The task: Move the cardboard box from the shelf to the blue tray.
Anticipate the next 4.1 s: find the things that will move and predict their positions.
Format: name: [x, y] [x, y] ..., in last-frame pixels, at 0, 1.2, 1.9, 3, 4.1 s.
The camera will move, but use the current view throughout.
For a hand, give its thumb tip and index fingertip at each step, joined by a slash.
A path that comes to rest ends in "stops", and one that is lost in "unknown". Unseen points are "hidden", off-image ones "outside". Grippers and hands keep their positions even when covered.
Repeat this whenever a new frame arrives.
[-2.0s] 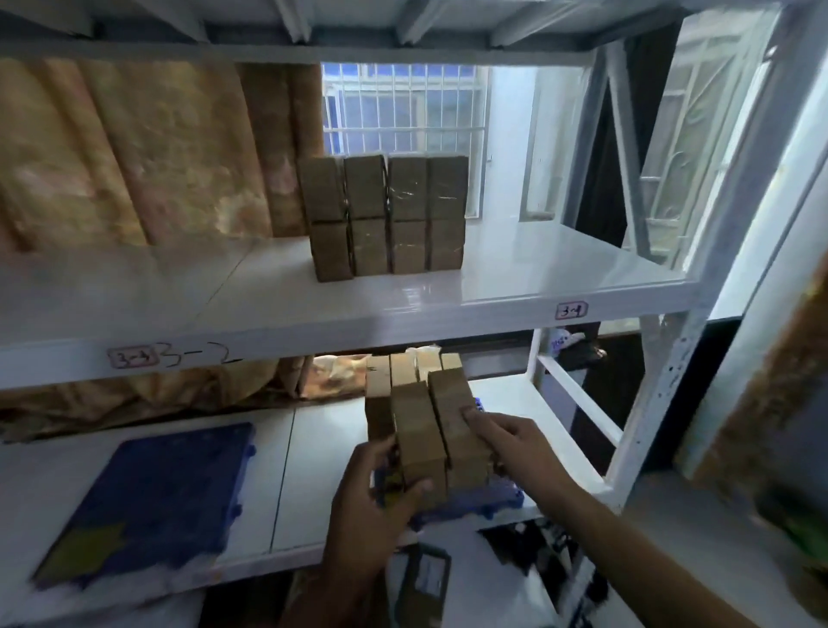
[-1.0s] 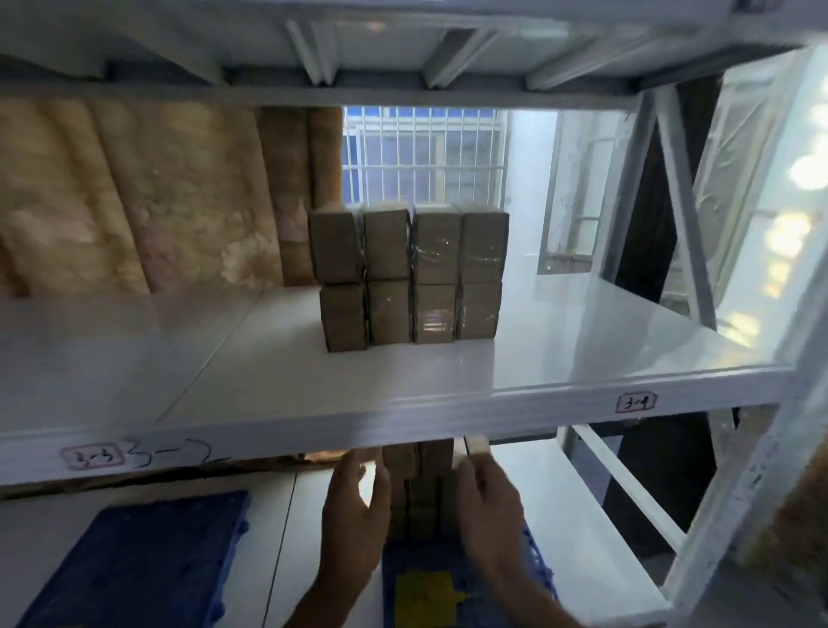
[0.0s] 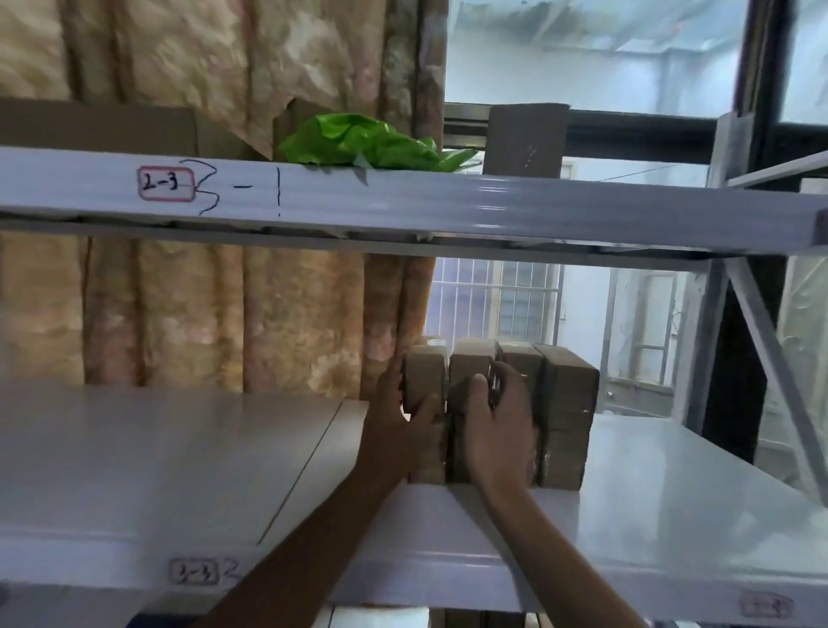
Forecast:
pair of small cardboard boxes: [449, 377] outside outside outside outside
left hand: [434, 396]/[411, 351] outside outside outside [339, 472]/[360, 458]
right hand: [485, 376]/[487, 362] outside outside outside [417, 537]/[437, 530]

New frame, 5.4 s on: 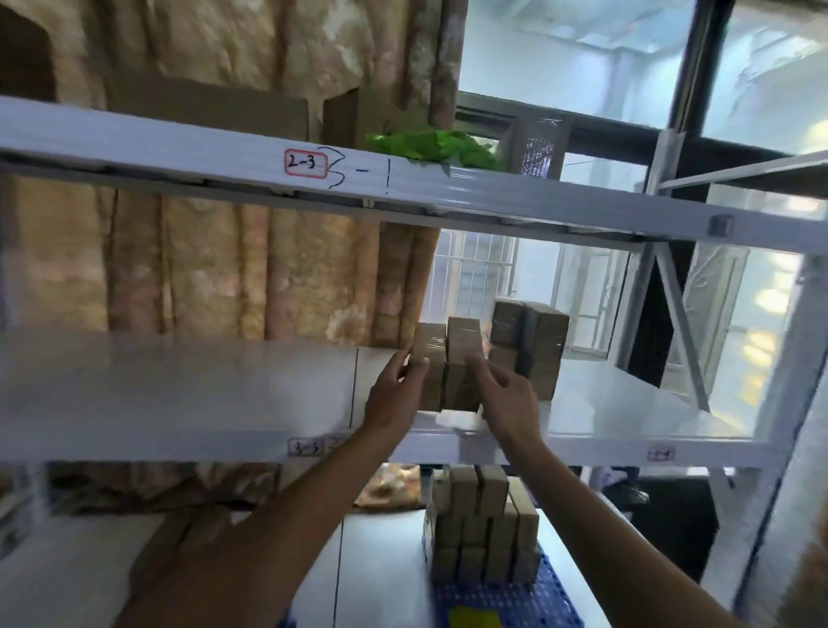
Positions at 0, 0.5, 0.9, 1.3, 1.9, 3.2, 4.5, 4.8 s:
pair of small cardboard boxes: [445, 365] [339, 612] outside [233, 578] [228, 545] [234, 560] stops
left hand: [427, 356]/[419, 341] outside outside [196, 604]/[194, 600] [178, 560]/[180, 538] [349, 495]/[360, 489] [505, 323]/[503, 313] [512, 325]/[508, 309]
right hand: [475, 351]/[468, 361] outside/[403, 604] outside [232, 611]/[255, 588] [235, 563]/[251, 553] [366, 492]/[353, 492] [553, 333]/[550, 323] [555, 337]/[556, 325]

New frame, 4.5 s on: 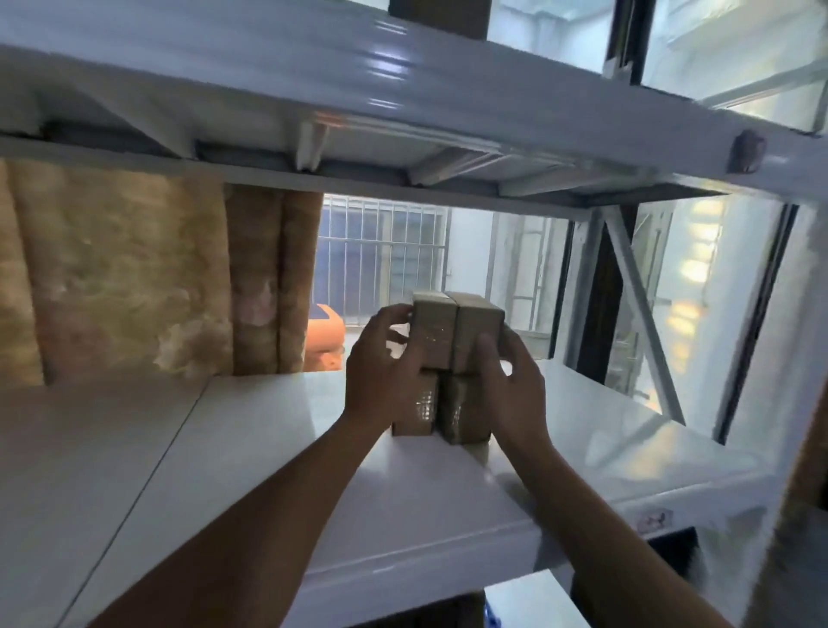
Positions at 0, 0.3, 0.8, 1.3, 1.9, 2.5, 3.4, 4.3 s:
pair of small cardboard boxes: [454, 331] [461, 327] [496, 394] outside outside outside hidden hidden
pair of small cardboard boxes: [442, 405] [442, 405] [442, 405] [442, 405] [442, 405] [442, 405] [442, 405] [437, 383]
left hand: [419, 326]/[415, 312] [427, 330]/[421, 305] [437, 504]/[425, 474] unknown
right hand: [489, 336]/[486, 321] [492, 343]/[493, 324] [655, 529]/[625, 487] unknown

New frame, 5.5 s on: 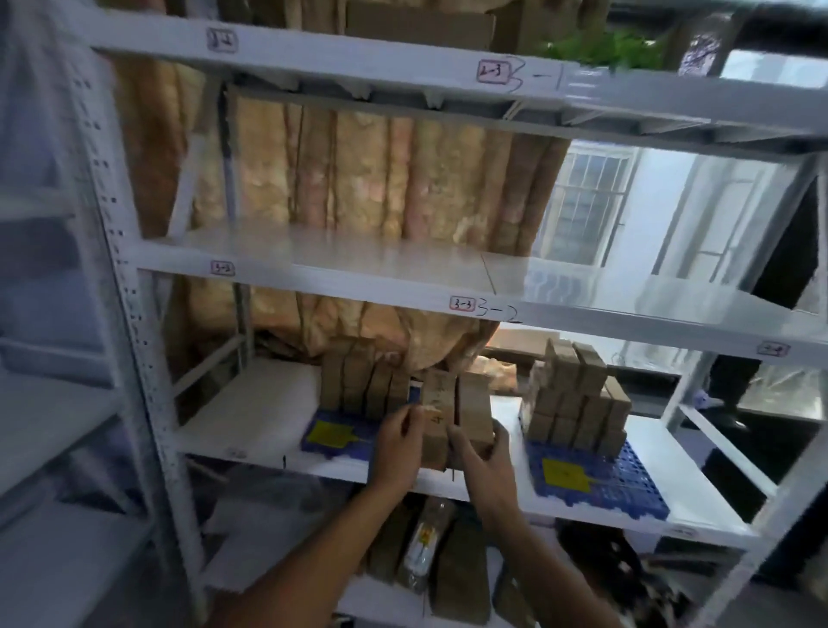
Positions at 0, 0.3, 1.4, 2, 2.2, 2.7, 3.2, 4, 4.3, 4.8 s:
pair of small cardboard boxes: [387, 388] [387, 388] [387, 388] [387, 388] [387, 388] [387, 388] [387, 388] [387, 388] [401, 414] [396, 414]
pair of small cardboard boxes: [345, 365] [345, 365] [345, 365] [345, 365] [345, 365] [345, 365] [345, 365] [345, 365] [363, 368] [359, 365]
pair of small cardboard boxes: [457, 414] [403, 388] [381, 369] [386, 365] [386, 365] [386, 365] [386, 365] [386, 365] [407, 373] [402, 373]
blue plastic tray with yellow tag: [362, 425] [362, 425] [362, 425] [362, 425] [362, 425] [362, 425] [362, 425] [362, 435] [381, 445] [376, 451]
left hand: [422, 408]/[429, 411] [377, 379]/[373, 388] [320, 362]/[319, 362] [308, 360]/[311, 364] [315, 370]/[323, 374] [326, 371]/[330, 375] [322, 375]/[328, 378] [308, 404]/[314, 414] [323, 412]/[328, 419] [315, 421]/[319, 427]
right hand: [452, 428]/[472, 416] [393, 391]/[416, 390] [379, 367]/[394, 365] [417, 366]/[418, 376] [412, 377]/[397, 382] [410, 380]/[400, 387] [407, 382]/[395, 385] [413, 431]/[415, 436] [430, 437]/[433, 441] [440, 430]/[447, 436]

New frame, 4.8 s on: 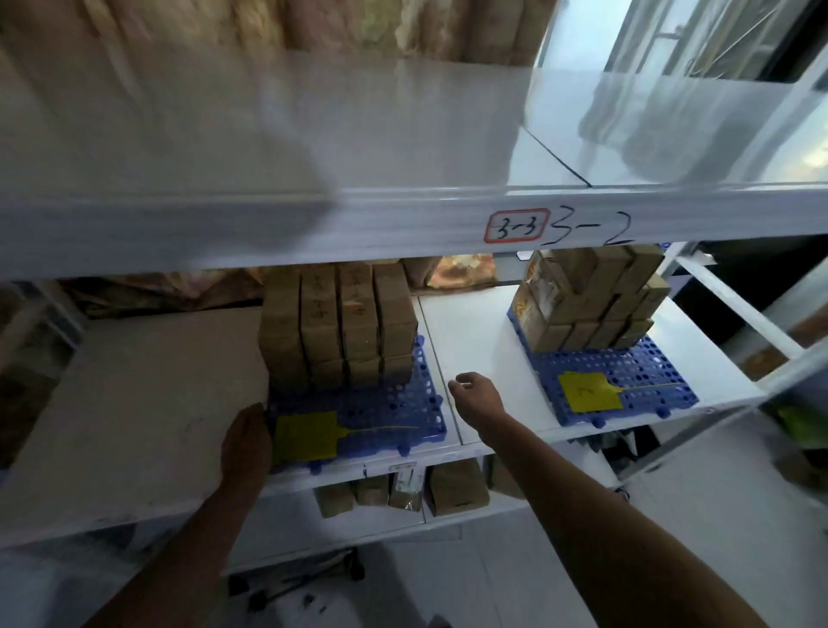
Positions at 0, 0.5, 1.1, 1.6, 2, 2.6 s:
left hand: [255, 414]/[264, 412] [368, 413]/[356, 401] [616, 289]/[597, 259] [605, 261]/[581, 244] [573, 293]/[575, 291] [567, 305]/[579, 308]
right hand: [451, 382]/[457, 381] [567, 347]/[569, 362] [686, 278]/[694, 258] [713, 252]/[708, 244] [680, 287]/[653, 292] [684, 293]/[650, 302]

